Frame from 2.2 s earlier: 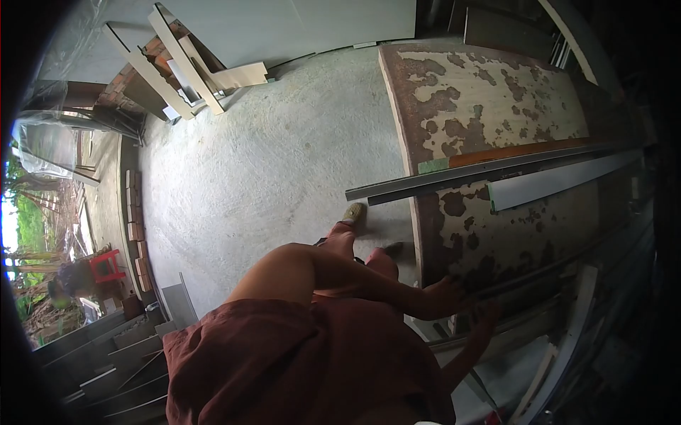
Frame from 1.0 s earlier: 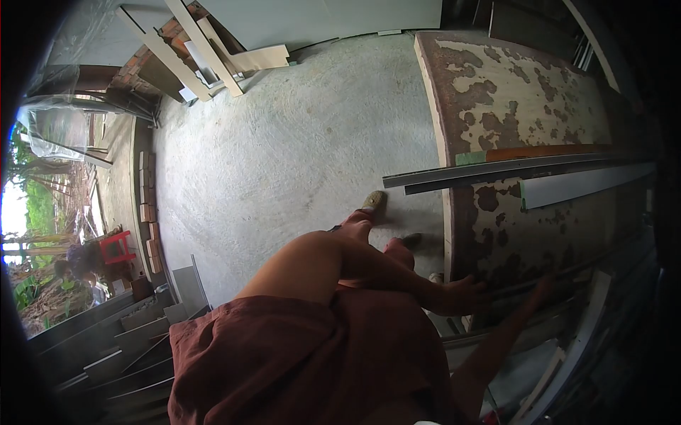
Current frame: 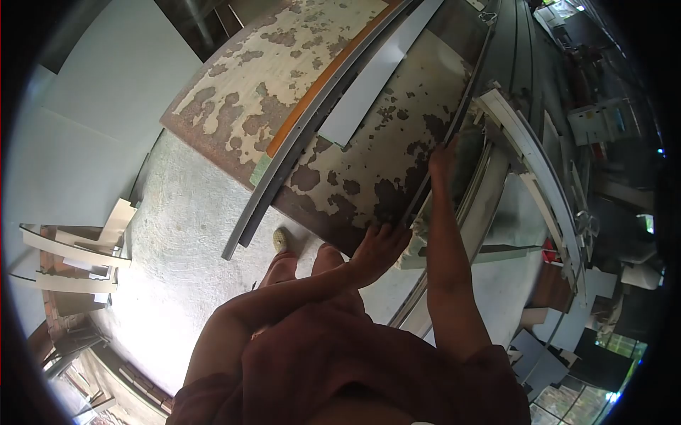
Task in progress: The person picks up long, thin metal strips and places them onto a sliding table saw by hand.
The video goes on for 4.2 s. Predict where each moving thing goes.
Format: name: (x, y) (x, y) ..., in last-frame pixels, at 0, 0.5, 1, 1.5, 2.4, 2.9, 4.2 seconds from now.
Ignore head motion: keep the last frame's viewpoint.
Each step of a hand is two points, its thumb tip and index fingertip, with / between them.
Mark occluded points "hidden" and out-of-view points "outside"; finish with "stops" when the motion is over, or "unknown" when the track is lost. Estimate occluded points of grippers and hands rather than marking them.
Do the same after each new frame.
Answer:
long thin grey strip: (458, 119) (465, 108) (459, 116) (460, 109) (470, 95) (480, 70) (490, 50)
left hand: (392, 249)/(407, 230) (400, 242)/(414, 223) (409, 243)/(420, 225) (411, 239)/(419, 222) (428, 209)/(435, 190) (434, 190)/(444, 172) (447, 163)/(456, 137)
right hand: (442, 142)/(459, 135) (447, 139)/(463, 132) (453, 131)/(468, 123) (453, 121)/(468, 113) (455, 114)/(468, 111) (457, 103)/(469, 102) (457, 115)/(466, 105)

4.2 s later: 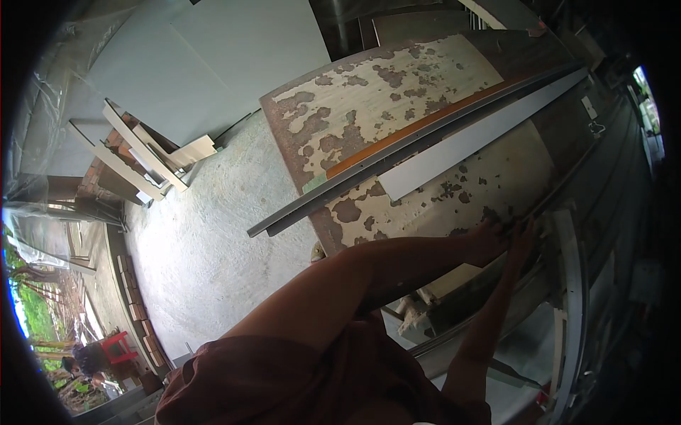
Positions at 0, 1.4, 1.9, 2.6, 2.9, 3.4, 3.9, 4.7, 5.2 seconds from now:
long thin grey strip: (577, 165) (575, 165) (583, 155) (595, 170) (593, 180) (599, 176) (597, 173) (599, 164) (615, 146)
left hand: (483, 263)/(504, 243) (331, 193)/(335, 172) (335, 189)/(342, 170) (560, 180)/(565, 168) (564, 190)/(566, 185) (570, 180)/(570, 174) (575, 173)/(576, 167) (571, 166)/(576, 153) (357, 230)/(359, 208)
right hand: (519, 221)/(533, 215) (517, 218)/(533, 216) (540, 202)/(551, 199) (547, 191)/(547, 194) (551, 179)/(549, 177) (555, 174)/(559, 179) (562, 169)/(563, 169) (566, 166)/(578, 165) (577, 162)/(587, 160)

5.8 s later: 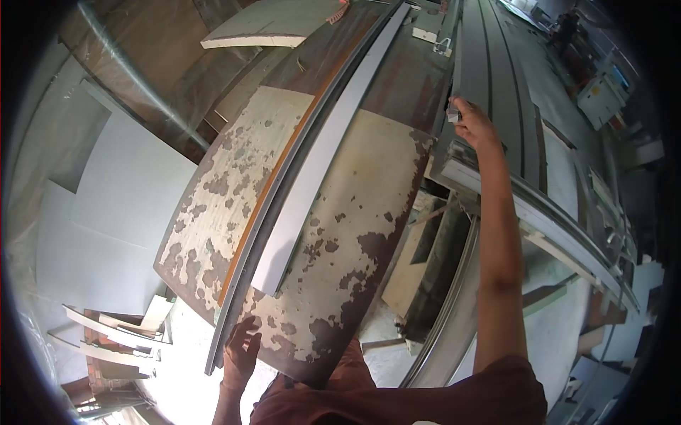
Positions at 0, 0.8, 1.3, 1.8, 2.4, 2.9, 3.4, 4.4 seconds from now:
long thin grey strip: (459, 42) (300, 366) outside outside (249, 412) (210, 406) (179, 354) (187, 303)
left hand: (257, 338)/(252, 320) (259, 383)/(276, 366) (290, 408)/(327, 407) outside outside outside (173, 359)/(187, 358) (187, 320)/(190, 297)
right hand: (452, 98)/(449, 106) outside outside outside outside outside outside (188, 388)/(197, 385)

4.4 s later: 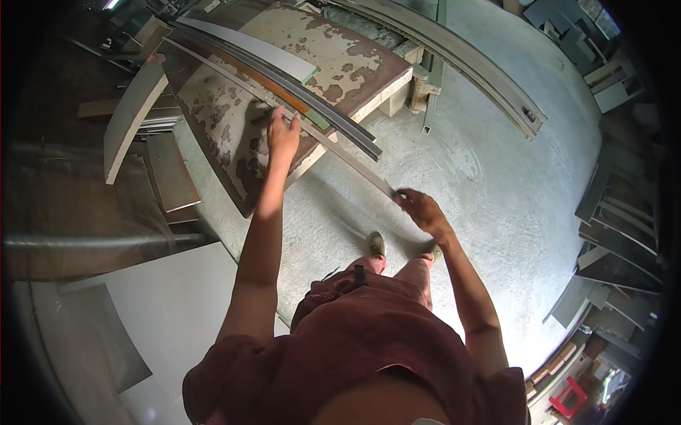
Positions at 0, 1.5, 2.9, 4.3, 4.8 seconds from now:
long thin orange-brown strip: (261, 81) (257, 77) (238, 70) (424, 116) (436, 106)
left hand: (298, 116)/(279, 106) (296, 101)/(284, 104) (298, 97)/(271, 100) (412, 90)/(403, 108) (451, 101)/(437, 116)
right hand: (399, 201)/(399, 194) (503, 291)/(505, 284) (516, 288)/(518, 282) (576, 248)/(565, 236) (558, 266)/(553, 252)

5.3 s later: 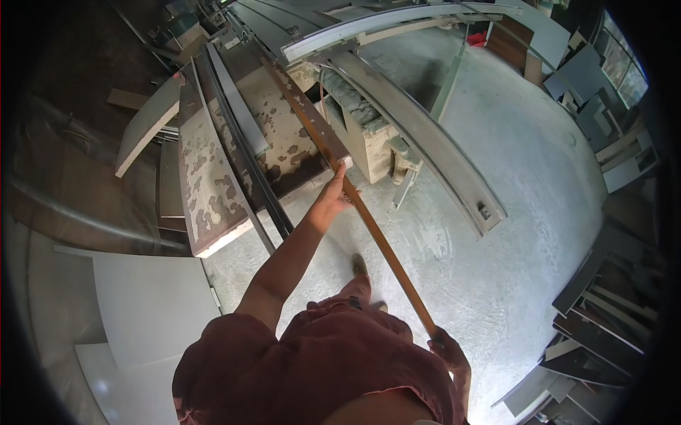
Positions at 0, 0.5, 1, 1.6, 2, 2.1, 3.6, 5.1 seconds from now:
long thin orange-brown strip: (334, 165) (322, 135) (313, 119) (309, 109) (301, 86) (301, 85) (268, 57) (260, 38)
left hand: (341, 161)/(347, 174) (336, 138)/(326, 139) (315, 113)/(311, 122) (314, 119)/(312, 129) (343, 137)/(333, 144) (343, 136)/(332, 144) (311, 112)/(318, 121) (276, 79)/(290, 91)
right hand: (429, 344)/(433, 328) (399, 287)/(407, 268) (389, 253)/(395, 229) (391, 235)/(396, 212) (364, 182)/(371, 170) (360, 176)/(367, 166) (316, 116)/(314, 100) (290, 82)/(288, 71)

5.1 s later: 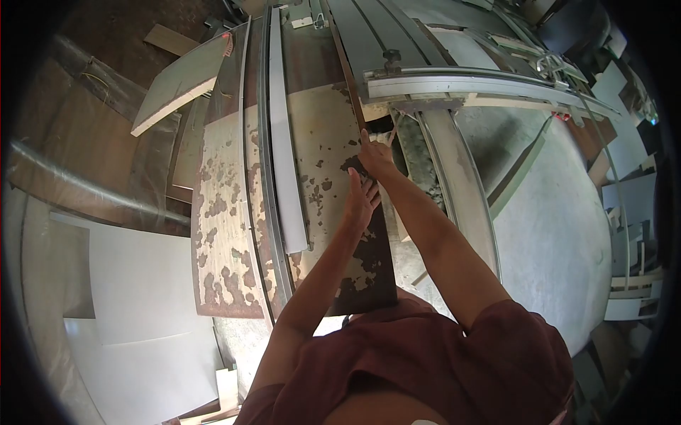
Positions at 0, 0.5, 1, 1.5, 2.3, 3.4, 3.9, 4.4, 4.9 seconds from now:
long thin orange-brown strip: (343, 58) (343, 49) (344, 49) (342, 44) (338, 30) (327, 20) (323, 14) (316, 102) (226, 221)
left hand: (348, 170)/(359, 175) (343, 134)/(352, 147) (340, 111)/(348, 128) (335, 95)/(345, 112) (334, 65)/(350, 76) (258, 183)/(285, 186) (265, 258)/(291, 243) (261, 337)/(240, 328) (283, 365)/(265, 355)
right hand: (364, 152)/(366, 130) (354, 113)/(360, 123) (354, 92)/(355, 109) (348, 87)/(352, 84) (341, 74)/(346, 61) (333, 44)/(339, 46) (361, 36)/(367, 43) (407, 243)/(411, 244) (299, 304)/(304, 305)

